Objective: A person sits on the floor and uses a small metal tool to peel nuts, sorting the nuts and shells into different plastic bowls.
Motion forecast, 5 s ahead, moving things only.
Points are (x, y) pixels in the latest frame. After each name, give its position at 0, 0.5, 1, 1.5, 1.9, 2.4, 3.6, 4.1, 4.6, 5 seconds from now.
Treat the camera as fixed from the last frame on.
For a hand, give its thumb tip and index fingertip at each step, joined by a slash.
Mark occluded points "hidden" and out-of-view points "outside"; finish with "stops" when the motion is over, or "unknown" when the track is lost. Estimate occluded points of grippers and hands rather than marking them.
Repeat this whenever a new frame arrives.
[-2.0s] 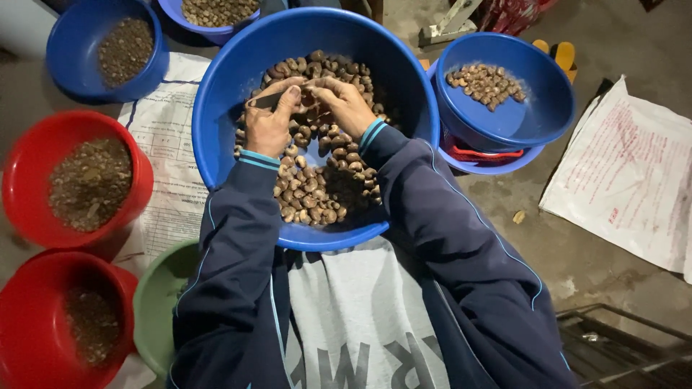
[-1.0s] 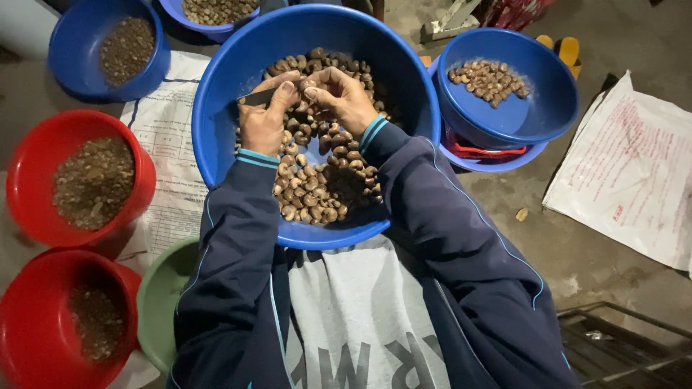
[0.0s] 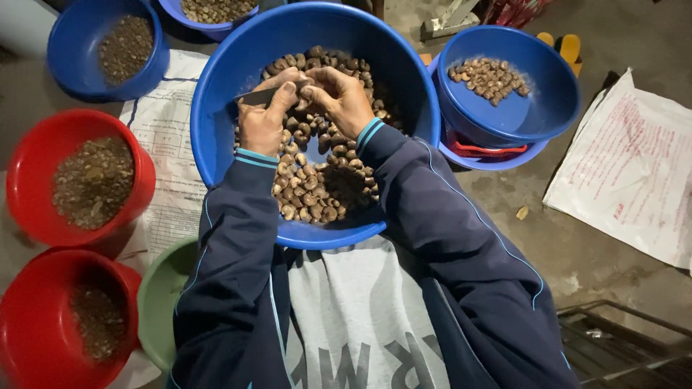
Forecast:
small metal peeling knife: (263, 96) (264, 95) (262, 96) (262, 95) (262, 97) (262, 96) (267, 98) (264, 96) (253, 98) (245, 101)
left hand: (290, 88)/(291, 75) (290, 84)/(292, 74) (290, 85)/(293, 75) (288, 87)/(291, 75) (286, 88)/(290, 77) (287, 89)/(290, 77) (292, 92)/(295, 83) (289, 89)/(291, 79) (276, 86)/(277, 76) (268, 92)/(271, 83)
right hand: (306, 93)/(305, 77) (308, 90)/(301, 86) (310, 87)/(308, 78) (308, 90)/(309, 72) (307, 92)/(311, 75) (306, 92)/(313, 75) (310, 100)/(308, 82) (309, 99)/(310, 77) (419, 47)/(441, 20) (488, 131)/(496, 124)

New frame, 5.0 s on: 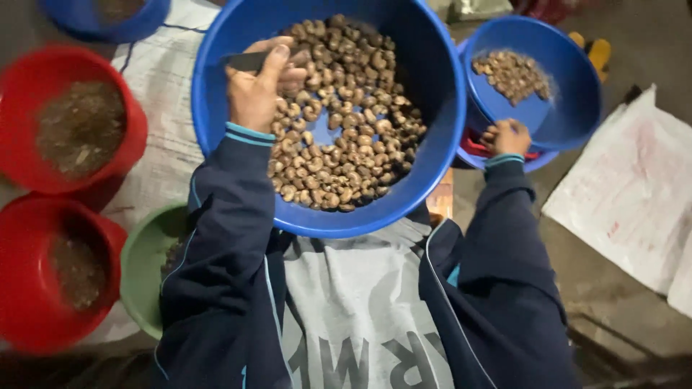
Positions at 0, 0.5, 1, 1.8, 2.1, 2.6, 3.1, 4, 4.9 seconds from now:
small metal peeling knife: (255, 61) (265, 58) (272, 71) (272, 73) (276, 74) (271, 69) (264, 66) (260, 64) (257, 66)
brown cashew nut: hidden hidden hidden hidden (313, 64) (310, 61) (308, 54) stops
left hand: (282, 53)/(285, 42) (287, 50)/(287, 38) (288, 54)/(290, 44) (292, 57)/(295, 49) (303, 58)/(310, 51) (297, 56)/(302, 50) (293, 51)/(297, 44) (288, 56)/(293, 44) (287, 56)/(295, 45)
right hand: (502, 122)/(512, 116) (472, 20)/outside (323, 88)/(315, 69) (309, 94)/(314, 76) (315, 69)/(314, 47) (307, 66)/(310, 45) stops

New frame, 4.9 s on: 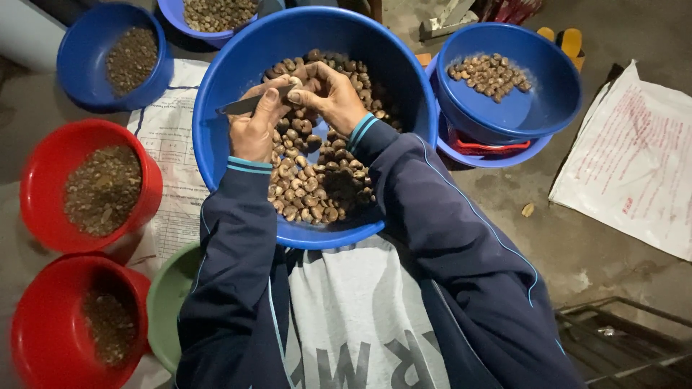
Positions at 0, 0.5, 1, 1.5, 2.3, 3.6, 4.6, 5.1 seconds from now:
right hand: (292, 96)/(295, 79) (296, 95)/(289, 79) (293, 102)/(287, 81) (294, 97)/(290, 82) (291, 103)/(291, 83) (490, 120)/(492, 120) (325, 101)/(321, 93) (288, 111)/(287, 96)

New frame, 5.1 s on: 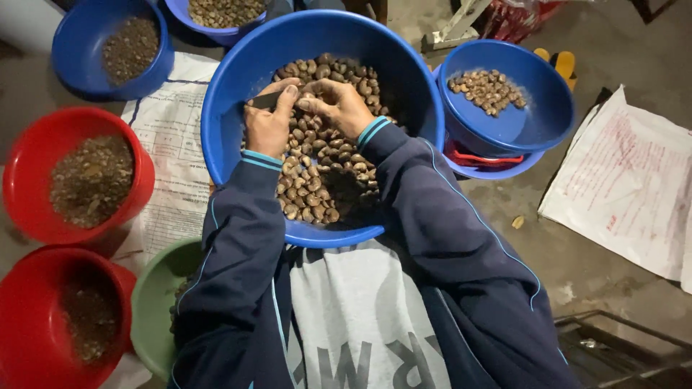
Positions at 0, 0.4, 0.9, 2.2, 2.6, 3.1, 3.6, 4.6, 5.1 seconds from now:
brown cashew nut: (304, 96) (304, 89) (304, 90) (307, 84) (303, 88) (307, 84) (307, 80) hidden hidden
left hand: (291, 87)/(296, 81) (292, 87)/(297, 81) (291, 89)/(294, 82) (289, 85)/(293, 77) (295, 87)/(295, 78) (292, 86)/(295, 75) (289, 83)/(291, 75) (281, 89)/(281, 82) (286, 88)/(288, 80)
right hand: (304, 104)/(304, 89) (309, 88)/(309, 77) (308, 98)/(304, 80) (311, 84)/(312, 81) (306, 96)/(302, 75) (310, 90)/(300, 78) (310, 85)/(306, 84) (477, 139)/(470, 145) (483, 45)/(488, 28)

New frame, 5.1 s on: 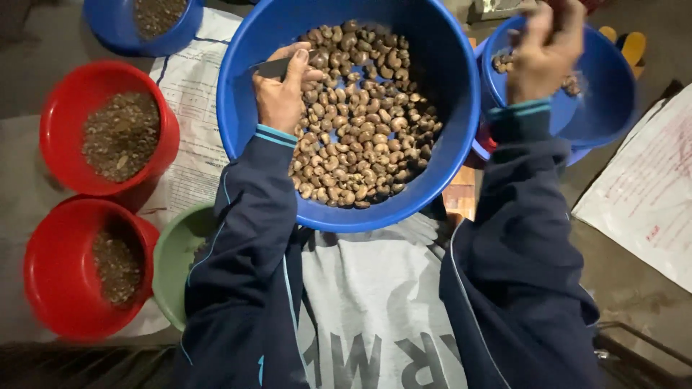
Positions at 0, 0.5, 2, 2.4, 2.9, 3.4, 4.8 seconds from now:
right hand: (537, 14)/outside (333, 74)/(326, 59) (326, 63)/(329, 55) (325, 65)/(327, 57) (325, 60)/(327, 52) (324, 62)/(324, 55) (321, 73)/(322, 55)

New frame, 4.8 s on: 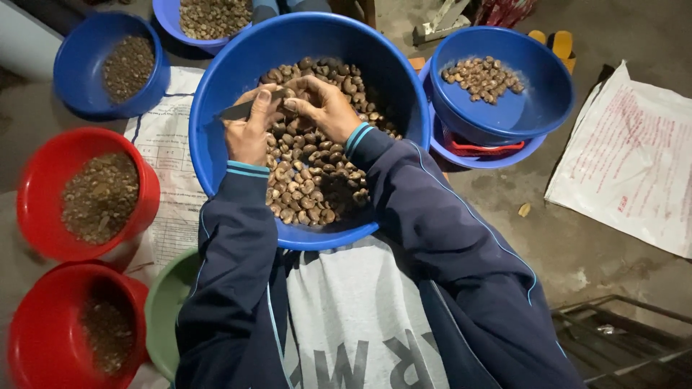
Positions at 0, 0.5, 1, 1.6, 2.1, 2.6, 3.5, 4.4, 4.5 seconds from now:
small metal peeling knife: (245, 109) (245, 110) (253, 109) (232, 110) (229, 112) (228, 116) (252, 114) stops
left hand: (265, 92)/(271, 88) (266, 91)/(270, 86) (277, 95)/(281, 91) (257, 93)/(259, 83) (252, 97)/(255, 90) (249, 100)/(250, 91) (271, 96)/(277, 89) stops
right hand: (289, 102)/(288, 87) (289, 97)/(289, 95) (295, 100)/(294, 100) (397, 50)/(396, 34) (496, 113)/(491, 115) (381, 50)/(378, 32) (298, 98)/(295, 93) (288, 111)/(286, 90) (291, 108)/(288, 91)

